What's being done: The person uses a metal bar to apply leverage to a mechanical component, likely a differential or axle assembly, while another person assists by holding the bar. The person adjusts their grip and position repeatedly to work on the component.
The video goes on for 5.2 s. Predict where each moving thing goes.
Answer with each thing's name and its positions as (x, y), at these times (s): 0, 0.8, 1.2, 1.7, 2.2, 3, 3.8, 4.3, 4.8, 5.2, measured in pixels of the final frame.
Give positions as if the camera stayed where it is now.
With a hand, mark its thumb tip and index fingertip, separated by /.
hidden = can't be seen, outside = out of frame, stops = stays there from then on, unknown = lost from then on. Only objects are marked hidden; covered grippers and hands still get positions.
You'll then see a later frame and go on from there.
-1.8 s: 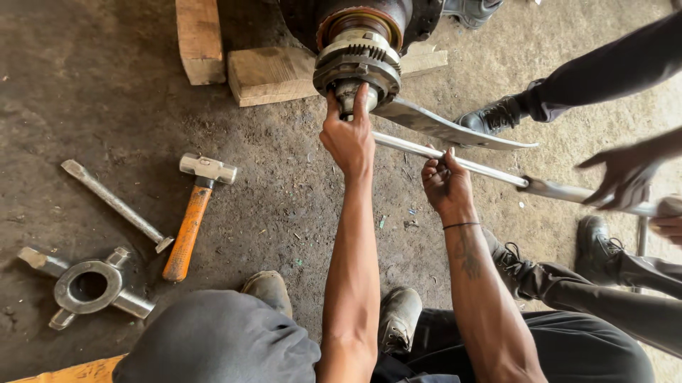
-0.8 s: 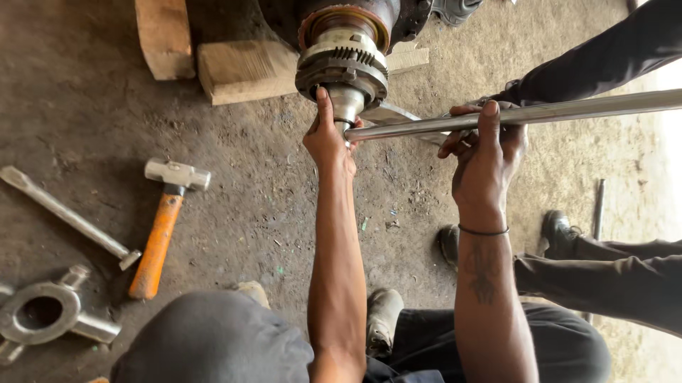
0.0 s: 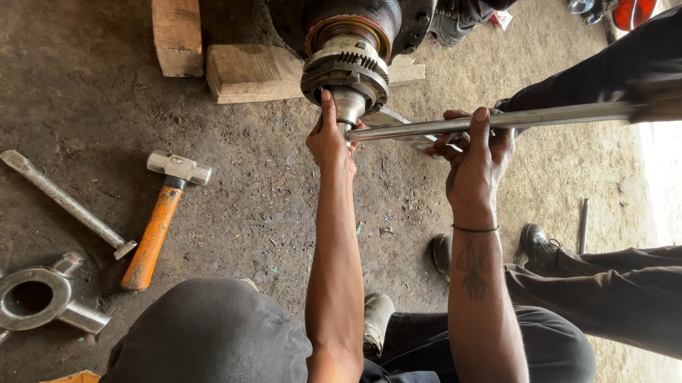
long steel socket wrench bar: (448, 126) (442, 137) (423, 155) (398, 173) (411, 159) (451, 107) (453, 124) (448, 126) (444, 134) (429, 152)
left hand: (328, 95)/(343, 108) (332, 95)/(340, 105) (343, 96)/(327, 98) (342, 105)/(321, 102) (349, 103)/(328, 105) (323, 95)/(345, 106) (330, 94)/(344, 107) (331, 94)/(342, 105) (333, 94)/(339, 105) (344, 94)/(332, 98)
right hand: (483, 112)/(485, 110) (481, 128)/(470, 132) (457, 151)/(433, 161) (423, 173)/(396, 180) (434, 154)/(419, 160) (480, 91)/(464, 101) (491, 111)/(471, 116) (490, 113)/(470, 118) (490, 126)/(453, 141) (467, 151)/(433, 165)

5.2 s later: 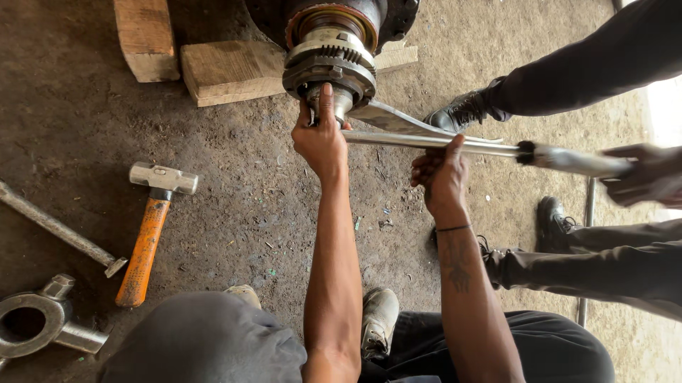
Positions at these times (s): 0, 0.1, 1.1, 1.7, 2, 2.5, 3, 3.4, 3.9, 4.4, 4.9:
long steel socket wrench bar: (424, 141) (420, 146) (429, 155) (443, 113) (445, 113) (442, 113) (439, 116) (440, 130) (396, 153) (403, 151) (438, 141)
left hand: (329, 87)/(318, 90) (331, 89)/(311, 90) (322, 115)/(312, 117) (313, 87)/(335, 102) (312, 87)/(333, 103) (321, 91)/(331, 100) (320, 91)/(330, 99) (319, 90)/(326, 100) (333, 99)/(302, 93) (338, 91)/(309, 88) (319, 112)/(326, 120)
right hand: (464, 137)/(429, 154) (453, 143)/(421, 160) (464, 146)/(448, 146) (490, 92)/(472, 100) (488, 99)/(470, 103) (487, 100)/(469, 103) (487, 104)/(460, 106) (483, 120)/(447, 122) (434, 151)/(400, 163) (427, 145)/(411, 151) (480, 135)/(453, 131)

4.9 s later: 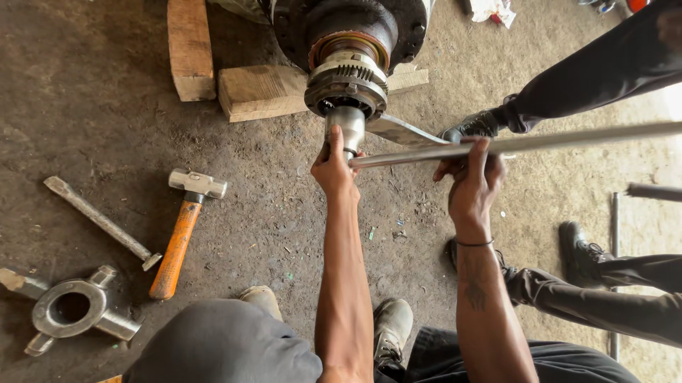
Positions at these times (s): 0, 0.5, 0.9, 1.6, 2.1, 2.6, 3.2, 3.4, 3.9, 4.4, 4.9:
long steel socket wrench bar: (448, 151) (450, 128) (452, 126) (446, 127) (446, 140) (413, 165) (422, 168) (435, 166) (446, 116) (448, 123) (445, 125)
left hand: (337, 127)/(343, 135) (340, 108)/(351, 121) (339, 108)/(347, 118) (339, 107)/(348, 118) (344, 104)/(345, 114) (356, 110)/(329, 110) (354, 115)/(332, 114) (340, 131)/(331, 135) (334, 105)/(349, 117) stops
right hand: (486, 143)/(461, 142) (492, 107)/(475, 112) (490, 110)/(472, 116) (485, 114)/(462, 118) (486, 130)/(454, 144) (443, 163)/(412, 175) (446, 165)/(430, 171) (469, 159)/(447, 161) (479, 95)/(464, 107) (481, 110)/(466, 120) (479, 112)/(459, 120)

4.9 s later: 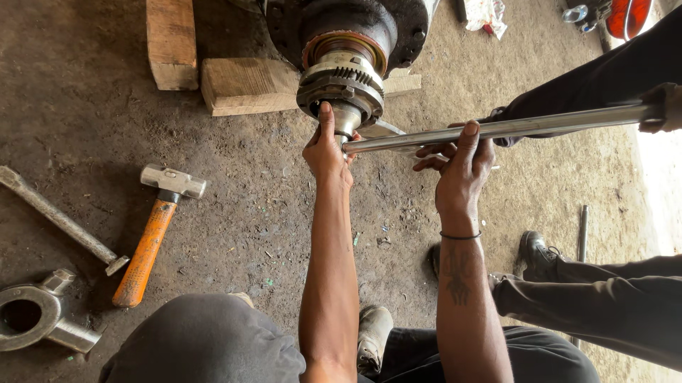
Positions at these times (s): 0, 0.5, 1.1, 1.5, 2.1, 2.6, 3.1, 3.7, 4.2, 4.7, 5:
long steel socket wrench bar: (439, 135) (439, 142) (408, 171) (405, 173) (435, 169) (444, 131) (446, 137) (439, 142) (430, 156) (397, 174) (397, 173)
left hand: (328, 106)/(340, 118) (328, 107)/(338, 119) (347, 113)/(321, 110) (348, 112)/(319, 110) (327, 131)/(325, 137) (328, 110)/(344, 125) (327, 107)/(341, 119) (327, 109)/(342, 129) (332, 109)/(337, 121) (349, 112)/(324, 116) (350, 111)/(322, 108)
right hand: (476, 126)/(454, 132) (478, 136)/(450, 139) (442, 170)/(408, 180) (427, 170)/(404, 173) (471, 157)/(454, 158) (479, 117)/(464, 120) (478, 129)/(460, 129) (470, 134)/(450, 135) (469, 154)/(432, 157) (426, 177)/(393, 189) (421, 175)/(398, 178)

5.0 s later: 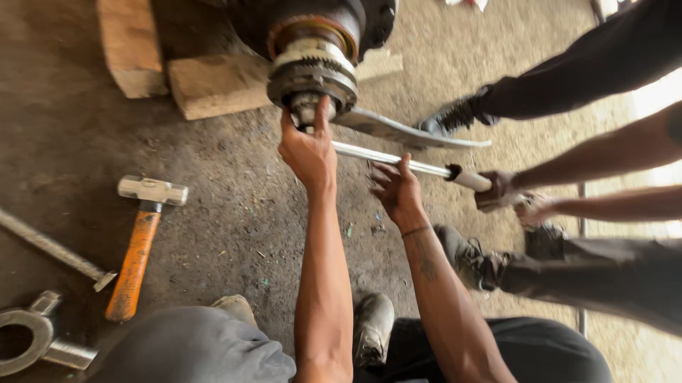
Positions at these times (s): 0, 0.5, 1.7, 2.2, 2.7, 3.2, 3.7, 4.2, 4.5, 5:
long steel socket wrench bar: (384, 159) (418, 157) (428, 113) (424, 117) (417, 136) (378, 160) (393, 157) (429, 126) (429, 89) (433, 113)
left hand: (326, 100)/(298, 100) (313, 123)/(303, 132) (304, 97)/(321, 112) (304, 99)/(321, 113) (309, 96)/(319, 113) (318, 103)/(299, 106) (323, 99)/(301, 102) (299, 108)/(315, 124) (296, 99)/(320, 112) (300, 96)/(321, 114)
right hand: (409, 158)/(387, 163) (456, 148)/(443, 144) (470, 97)/(455, 103) (462, 102)/(444, 109) (461, 128)/(423, 140) (417, 162)/(383, 177) (419, 155)/(409, 153) (473, 113)/(465, 112) (459, 66)/(457, 65) (471, 96)/(462, 100)

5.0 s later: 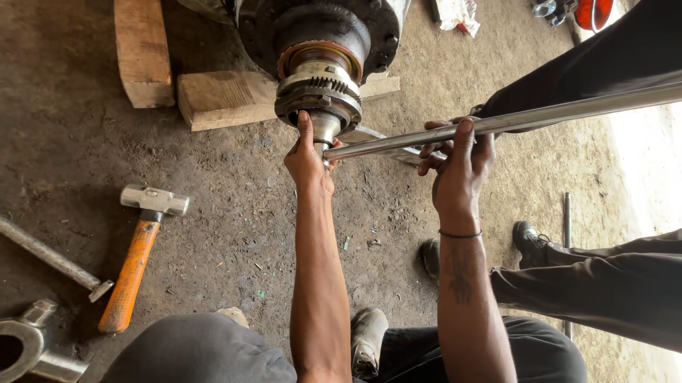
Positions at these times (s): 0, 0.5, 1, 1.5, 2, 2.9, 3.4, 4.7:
long steel socket wrench bar: (432, 135) (427, 136) (424, 144) (402, 168) (386, 175) (423, 111) (431, 134) (419, 153)
left hand: (304, 113)/(323, 130) (305, 115)/(323, 131) (307, 115)/(322, 130) (322, 117)/(310, 122) (327, 119)/(297, 117) (298, 112)/(320, 125) (303, 114)/(323, 131) (327, 117)/(315, 121)
right hand: (469, 121)/(460, 124) (465, 125)/(452, 125) (466, 135)/(447, 135) (443, 167)/(413, 172) (415, 177)/(395, 180) (457, 92)/(452, 92) (467, 118)/(458, 124) (457, 144)/(435, 148)

